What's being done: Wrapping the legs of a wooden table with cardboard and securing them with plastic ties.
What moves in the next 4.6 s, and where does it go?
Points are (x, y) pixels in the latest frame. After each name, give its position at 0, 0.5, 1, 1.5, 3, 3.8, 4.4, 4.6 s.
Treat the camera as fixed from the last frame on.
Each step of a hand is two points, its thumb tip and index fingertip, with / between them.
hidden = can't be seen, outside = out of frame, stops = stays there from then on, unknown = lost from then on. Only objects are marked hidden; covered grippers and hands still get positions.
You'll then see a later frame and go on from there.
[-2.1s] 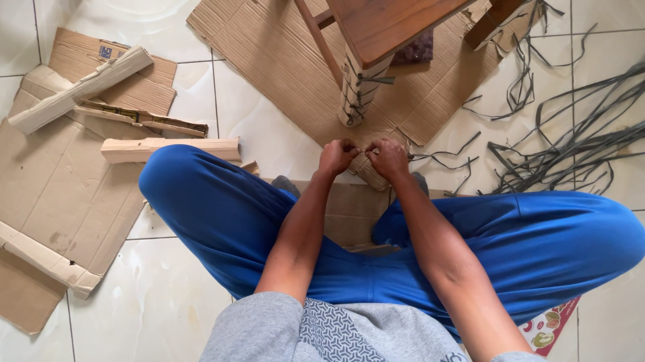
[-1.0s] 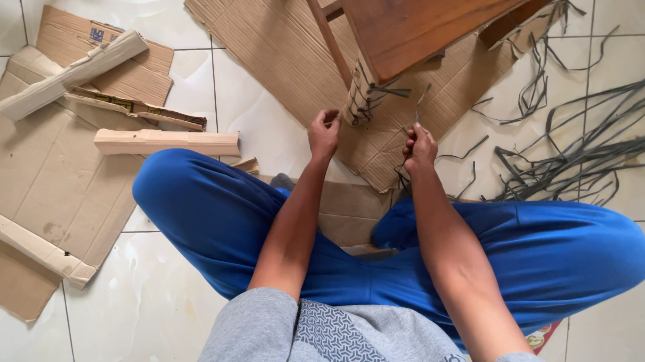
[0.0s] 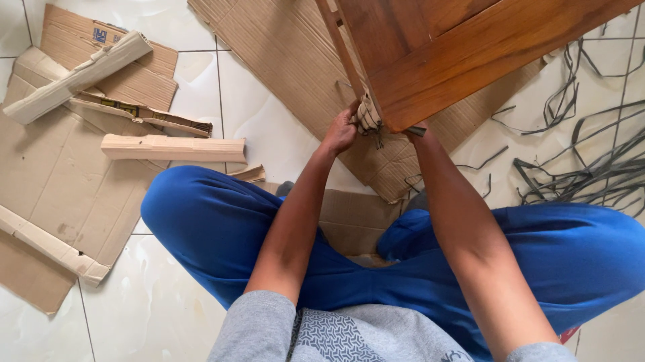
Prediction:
short dark plastic tie strip: (363, 125) (340, 109) (362, 126) (359, 138) (352, 148) (349, 150) (350, 142) (351, 141)
left hand: (352, 132)/(363, 103) (341, 124)/(347, 109) (345, 132)/(343, 131) (345, 144)/(346, 139) (353, 157)/(348, 152) (345, 150)/(345, 149) (347, 143)/(349, 142) (347, 143)/(349, 143)
right hand: (389, 111)/(394, 103) (387, 120)/(393, 112) (384, 132)/(386, 130) (370, 151)/(370, 146) (352, 150)/(356, 146) (353, 156)/(351, 153) (354, 152)/(353, 151) (351, 147)/(358, 147)

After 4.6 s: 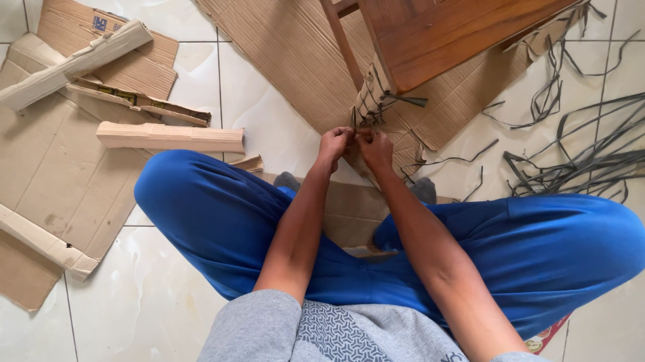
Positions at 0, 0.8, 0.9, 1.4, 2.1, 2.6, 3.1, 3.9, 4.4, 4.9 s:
left hand: (351, 130)/(353, 131) (350, 144)/(353, 133) (349, 141)/(351, 135) (344, 130)/(342, 129) (339, 119)/(335, 119) (336, 124)/(341, 121) (355, 134)/(354, 131) (357, 139)/(357, 135) (356, 144)/(357, 137) (350, 136)/(350, 134)
right hand: (355, 134)/(361, 136) (360, 141)/(356, 138) (359, 142)/(356, 139) (375, 138)/(380, 136) (375, 137)/(379, 136) (377, 136)/(380, 137) (369, 141)/(372, 141) (362, 128)/(369, 135) (361, 126)/(369, 130) (364, 133)/(360, 129)

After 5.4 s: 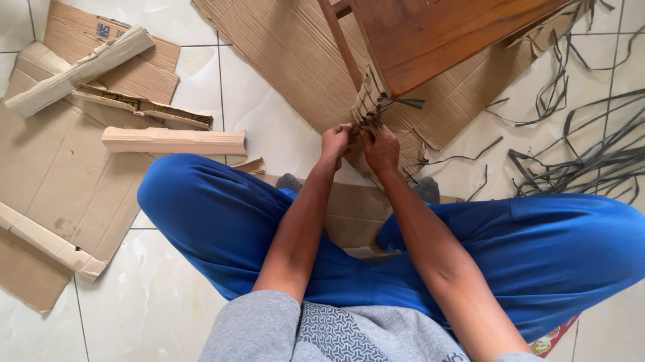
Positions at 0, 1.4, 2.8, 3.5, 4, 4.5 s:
short dark plastic tie strip: (360, 127) (362, 122) (360, 119) (361, 112) (367, 112) (369, 109)
left hand: (351, 124)/(354, 127) (354, 133)/(358, 125) (353, 124)/(351, 122) (353, 127)/(352, 120) (350, 128)/(348, 121) (342, 107)/(342, 100)
right hand: (363, 131)/(363, 129) (365, 132)/(362, 130) (365, 122)/(367, 125) (376, 111)/(377, 108) (381, 111)/(381, 110) (420, 86)/(417, 87)

